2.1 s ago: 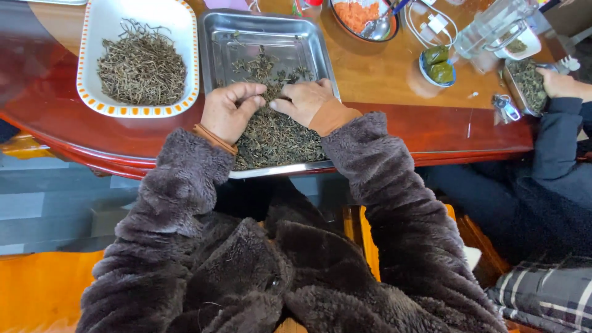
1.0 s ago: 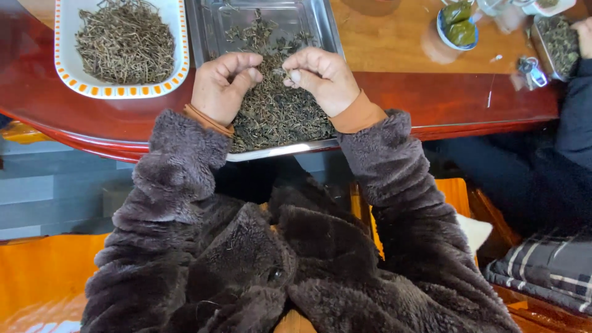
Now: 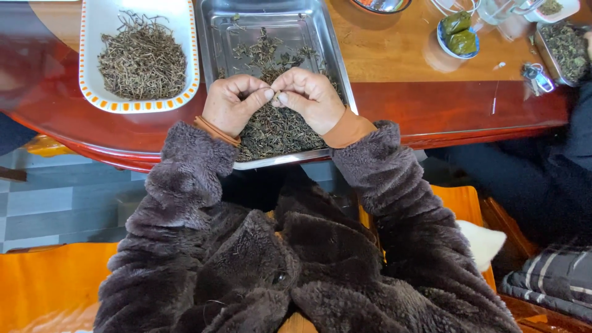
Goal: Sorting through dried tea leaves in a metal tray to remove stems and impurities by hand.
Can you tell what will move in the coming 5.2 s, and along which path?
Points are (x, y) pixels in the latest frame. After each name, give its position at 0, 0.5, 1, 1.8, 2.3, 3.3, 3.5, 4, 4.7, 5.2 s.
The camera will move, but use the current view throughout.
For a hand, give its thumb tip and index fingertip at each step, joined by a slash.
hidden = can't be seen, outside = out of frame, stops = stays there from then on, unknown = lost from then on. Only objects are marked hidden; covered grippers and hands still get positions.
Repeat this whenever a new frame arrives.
left hand: (274, 90)/(272, 92) (263, 84)/(259, 93) (250, 75)/(247, 79) (242, 76)/(256, 70) (269, 91)/(270, 82) (276, 86)/(268, 91) (274, 84)/(265, 89) (268, 80)/(267, 79) (257, 68)/(263, 74) (260, 80)/(254, 74)
right hand: (279, 95)/(271, 87) (286, 90)/(288, 89) (273, 110)/(280, 107) (277, 99)/(285, 109) (288, 87)/(286, 93) (290, 89)/(290, 88) (279, 109)/(278, 109) (275, 115)/(282, 108) (293, 99)/(295, 76) (287, 107)/(288, 100)

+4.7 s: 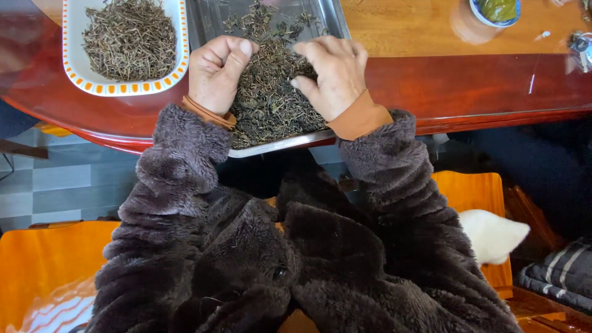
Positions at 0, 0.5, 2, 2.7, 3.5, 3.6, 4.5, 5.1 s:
pile of dried tea leaves: (274, 106) (264, 108) (268, 105) (265, 108) (264, 112) (263, 112) (268, 113) (266, 105)
left hand: (249, 46)/(256, 51) (257, 58)/(250, 52) (253, 59)/(251, 66) (233, 44)/(240, 59) (250, 71)/(259, 61) (249, 69)/(259, 59) (255, 66)/(260, 62) (241, 50)/(250, 51)
right hand: (293, 80)/(295, 53) (286, 88)/(288, 81) (274, 105)/(279, 91) (282, 93)/(287, 76) (276, 98)/(283, 79) (278, 102)/(284, 86) (285, 91)/(280, 73) (293, 75)/(300, 80)

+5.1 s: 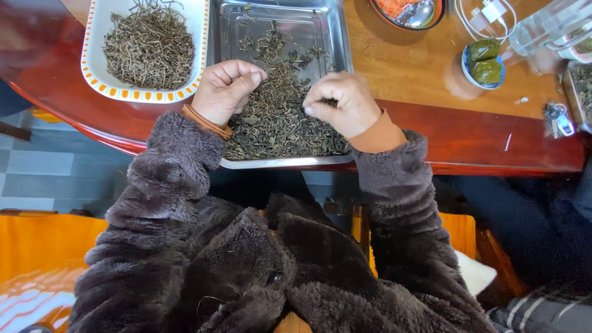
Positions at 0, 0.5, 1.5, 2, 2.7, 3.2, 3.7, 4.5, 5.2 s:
left hand: (258, 74)/(265, 76) (264, 82)/(268, 82) (283, 111)/(279, 103) (279, 107)/(277, 99) (269, 91)/(268, 95) (265, 83)/(261, 82) (270, 91)/(268, 91) (273, 99)/(274, 88) (274, 99)/(274, 91)
right hand: (302, 104)/(308, 110) (292, 113)/(294, 116) (288, 95)/(286, 101) (290, 83)/(289, 93) (281, 95)/(281, 100) (286, 104)/(288, 104) (285, 99)/(285, 99) (295, 90)/(297, 76) (286, 103)/(292, 99)

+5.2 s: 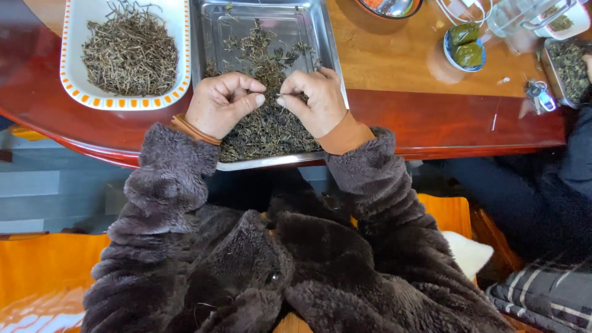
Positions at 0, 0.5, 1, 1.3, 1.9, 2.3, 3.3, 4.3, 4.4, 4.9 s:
pile of dried tea leaves: (268, 128) (268, 128) (268, 128) (268, 128) (268, 128) (275, 115) (308, 123) stops
left hand: (264, 97)/(264, 88) (269, 102)/(267, 95) (240, 71)/(239, 83) (236, 69)/(234, 85) (239, 71)/(236, 82) (236, 69)/(233, 77) (232, 68)/(228, 75) (229, 76)/(244, 68) (236, 70)/(247, 71) (287, 109)/(287, 108)
right hand: (277, 100)/(282, 95) (267, 103)/(273, 98) (287, 85)/(283, 81) (297, 80)/(288, 78) (313, 63)/(308, 59) (278, 52)/(289, 60) (305, 103)/(297, 97) (292, 96)/(291, 101) (297, 94)/(295, 104) (319, 96)/(317, 99)

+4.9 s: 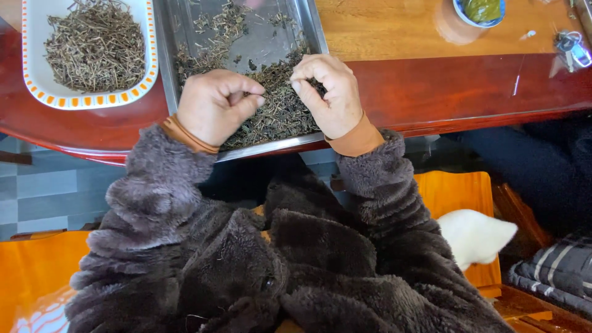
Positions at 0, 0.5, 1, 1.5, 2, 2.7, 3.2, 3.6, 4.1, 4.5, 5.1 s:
pile of dried tea leaves: (274, 111) (274, 111) (274, 111) (274, 111) (274, 111) (274, 111) (274, 111) (270, 107) (280, 113) (267, 117) (256, 125)
left hand: (265, 96)/(263, 95) (268, 100)/(267, 102) (239, 79)/(240, 83) (223, 68)/(235, 75) (216, 78)/(220, 79) (212, 89)/(213, 69) (213, 94)/(211, 76) (209, 93)/(206, 74) (213, 88)/(214, 77) (236, 85)/(239, 73) (238, 84)/(236, 88)
right hand: (295, 78)/(295, 82) (306, 81)/(305, 81) (316, 76)/(309, 83) (267, 79)/(270, 80) (274, 77)/(280, 65) (273, 76)/(271, 74) (273, 103)/(275, 96) (280, 100)/(277, 99) (289, 78)/(287, 87) (271, 84)/(272, 88) (261, 95)/(255, 100)

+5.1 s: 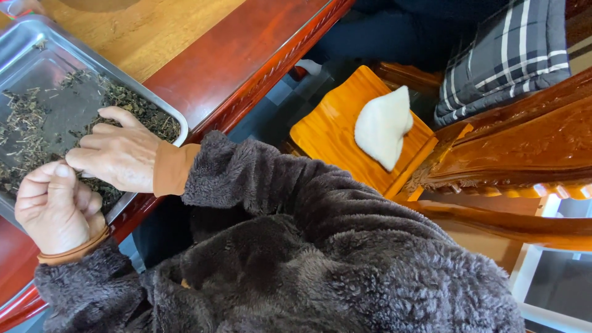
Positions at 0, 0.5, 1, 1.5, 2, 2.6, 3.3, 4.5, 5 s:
thin tea stem: hidden hidden hidden hidden hidden (78, 163) (72, 164) (60, 166) (59, 166)
left hand: (59, 167)/(63, 170) (61, 164)/(64, 179) (8, 188)/(23, 191) (10, 188)/(23, 190) (63, 172)/(60, 164) (40, 171)/(52, 177) (74, 166)/(78, 171) (64, 167)/(75, 172) (67, 168)/(81, 174)
right hand: (89, 159)/(86, 167) (82, 160)/(87, 167) (102, 126)/(114, 130) (124, 151)/(118, 149) (76, 155)/(76, 153) (81, 163)/(77, 160) (66, 162)/(66, 165) (71, 163)/(63, 155) (47, 167)/(64, 165)

